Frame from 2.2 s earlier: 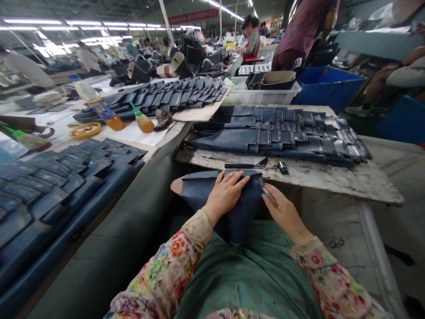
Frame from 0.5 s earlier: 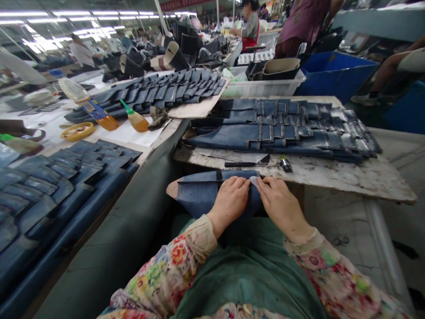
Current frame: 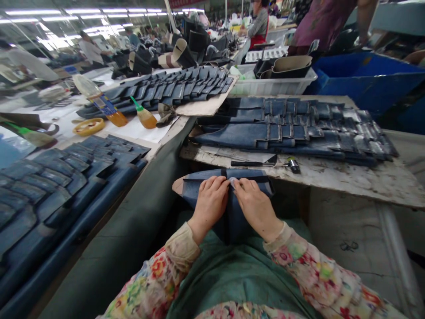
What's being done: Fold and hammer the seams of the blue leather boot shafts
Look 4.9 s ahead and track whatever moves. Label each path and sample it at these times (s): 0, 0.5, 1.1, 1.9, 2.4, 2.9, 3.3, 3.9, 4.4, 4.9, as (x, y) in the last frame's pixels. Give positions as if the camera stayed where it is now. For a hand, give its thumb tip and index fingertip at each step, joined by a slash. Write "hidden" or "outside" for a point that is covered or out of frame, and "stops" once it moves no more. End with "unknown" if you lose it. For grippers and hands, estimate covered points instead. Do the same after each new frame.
blue leather boot shaft: (229, 200) (231, 203) (231, 203) (230, 200) (228, 198) (229, 199) (228, 202) (221, 200) (217, 201) (224, 200)
left hand: (227, 191)/(231, 183) (225, 200)/(227, 186) (223, 196)/(223, 182) (223, 191)/(226, 187) (224, 193)/(227, 186) (225, 194)/(228, 186) (219, 192)/(223, 183) (206, 194)/(208, 183) (187, 191)/(188, 182) (190, 189)/(190, 180)
right hand: (238, 192)/(232, 182) (238, 190)/(233, 182) (238, 191)/(233, 183) (236, 189)/(230, 182) (235, 188)/(230, 181) (234, 184)/(228, 177) (251, 191)/(242, 184) (216, 190)/(208, 185) (194, 188)/(187, 185) (210, 186)/(202, 182)

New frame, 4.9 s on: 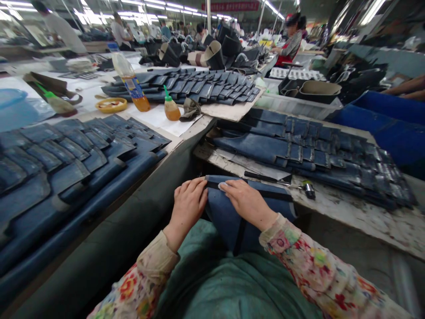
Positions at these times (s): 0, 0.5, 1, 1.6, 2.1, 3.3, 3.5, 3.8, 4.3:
blue leather boot shaft: (240, 211) (245, 212) (252, 210) (255, 214) (247, 210) (247, 211) (247, 210) stops
small hammer with black grip: (278, 183) (278, 183) (278, 183) (292, 178) (230, 182) (250, 201) (241, 202) (192, 202) (190, 178)
left hand: (207, 191)/(208, 182) (240, 202)/(241, 190) (259, 175)/(258, 173) (282, 181)/(269, 178) (215, 214)/(207, 216) (240, 216)/(230, 223) (230, 218)/(222, 226) (178, 223)/(171, 230) (176, 196)/(169, 199)
right hand: (228, 193)/(220, 186) (260, 203)/(251, 192) (269, 210)/(260, 197) (272, 209)/(261, 196) (278, 220)/(271, 206) (283, 228)/(276, 211) stops

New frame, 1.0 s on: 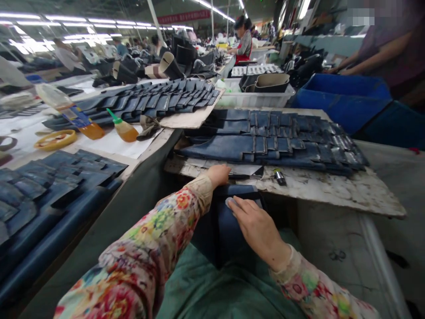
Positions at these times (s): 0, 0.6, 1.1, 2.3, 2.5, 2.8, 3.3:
blue leather boot shaft: (222, 220) (225, 223) (216, 221) (216, 223) (217, 221) stops
small hammer with black grip: (251, 176) (258, 174) (187, 201) (216, 213) (209, 216) (155, 232) (151, 205)
left hand: (230, 178)/(229, 176) (247, 181)/(237, 180) (166, 245)/(169, 245) (203, 234)/(197, 244) (195, 238)/(191, 249) (135, 265)/(134, 272) (134, 232)/(130, 235)
right hand: (239, 215)/(228, 203) (240, 213)/(229, 203) (248, 223)/(240, 210) (253, 231)/(244, 215) stops

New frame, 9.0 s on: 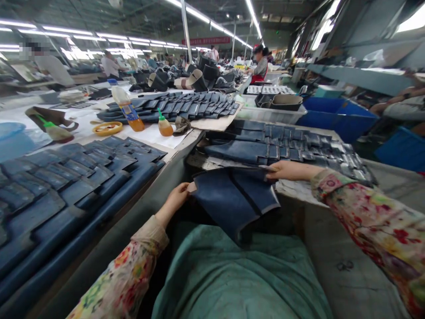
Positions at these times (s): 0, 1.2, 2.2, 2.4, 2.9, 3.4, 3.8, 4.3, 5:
blue leather boot shaft: (234, 197) (244, 205) (236, 203) stops
left hand: (194, 189)/(195, 187) (236, 178)/(245, 173) (256, 198)/(264, 187) (254, 197)/(261, 185) (253, 197)/(259, 186) (252, 194)/(257, 187) (266, 196)/(269, 188) (273, 198)/(274, 191) (250, 196)/(254, 189)
right hand: (264, 177)/(272, 178) (277, 185)/(279, 191) (280, 215)/(270, 201) (280, 216)/(271, 201) (279, 216)/(271, 201) (281, 216)/(272, 201) (285, 212)/(278, 199) (283, 196)/(279, 187) (261, 196)/(255, 188)

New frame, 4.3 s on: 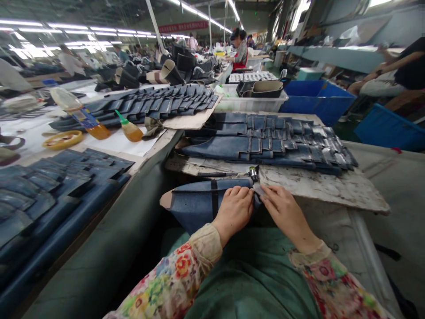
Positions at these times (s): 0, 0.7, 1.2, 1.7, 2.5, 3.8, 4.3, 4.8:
blue leather boot shaft: (216, 208) (215, 209) (214, 211) (214, 213) (213, 210) (213, 212) (210, 211) (208, 213)
left hand: (253, 201)/(255, 191) (229, 202)/(233, 193) (210, 212)/(211, 195) (210, 210)/(209, 197) (208, 205)/(212, 196) (202, 202)/(205, 192) (196, 203)/(199, 195) (182, 205)/(184, 197)
right hand: (263, 197)/(259, 186) (240, 200)/(233, 192) (224, 201)/(219, 193) (223, 200)/(217, 194) (218, 198)/(213, 195) (218, 193)/(209, 186) (206, 198)/(200, 194) (191, 199)/(185, 197)

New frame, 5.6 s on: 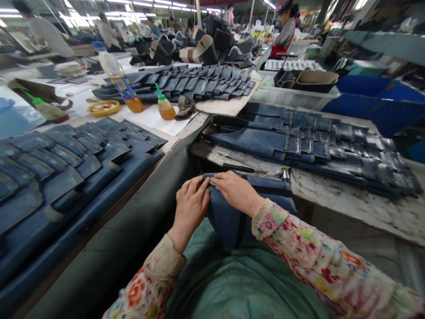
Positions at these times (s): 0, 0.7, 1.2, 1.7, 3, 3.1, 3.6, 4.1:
blue leather boot shaft: (239, 209) (249, 206) (248, 206) (248, 206) (249, 208) (249, 207) (252, 205) (255, 208)
small hammer with black grip: (256, 171) (256, 171) (258, 158) (217, 177) (200, 205) (207, 198) (255, 196) (288, 174)
left hand: (208, 191)/(209, 179) (245, 167)/(246, 164) (246, 164)/(236, 163) (203, 211)/(199, 215) (183, 228)/(182, 224) (192, 226)/(191, 218) (237, 212)/(235, 206) (276, 174)/(272, 169)
right hand: (217, 186)/(211, 183) (269, 206)/(260, 195) (269, 204)/(261, 193) (276, 215)/(269, 202) (280, 216)/(271, 201) (280, 216)/(272, 201) (286, 219)/(276, 204) (289, 220)/(283, 202)

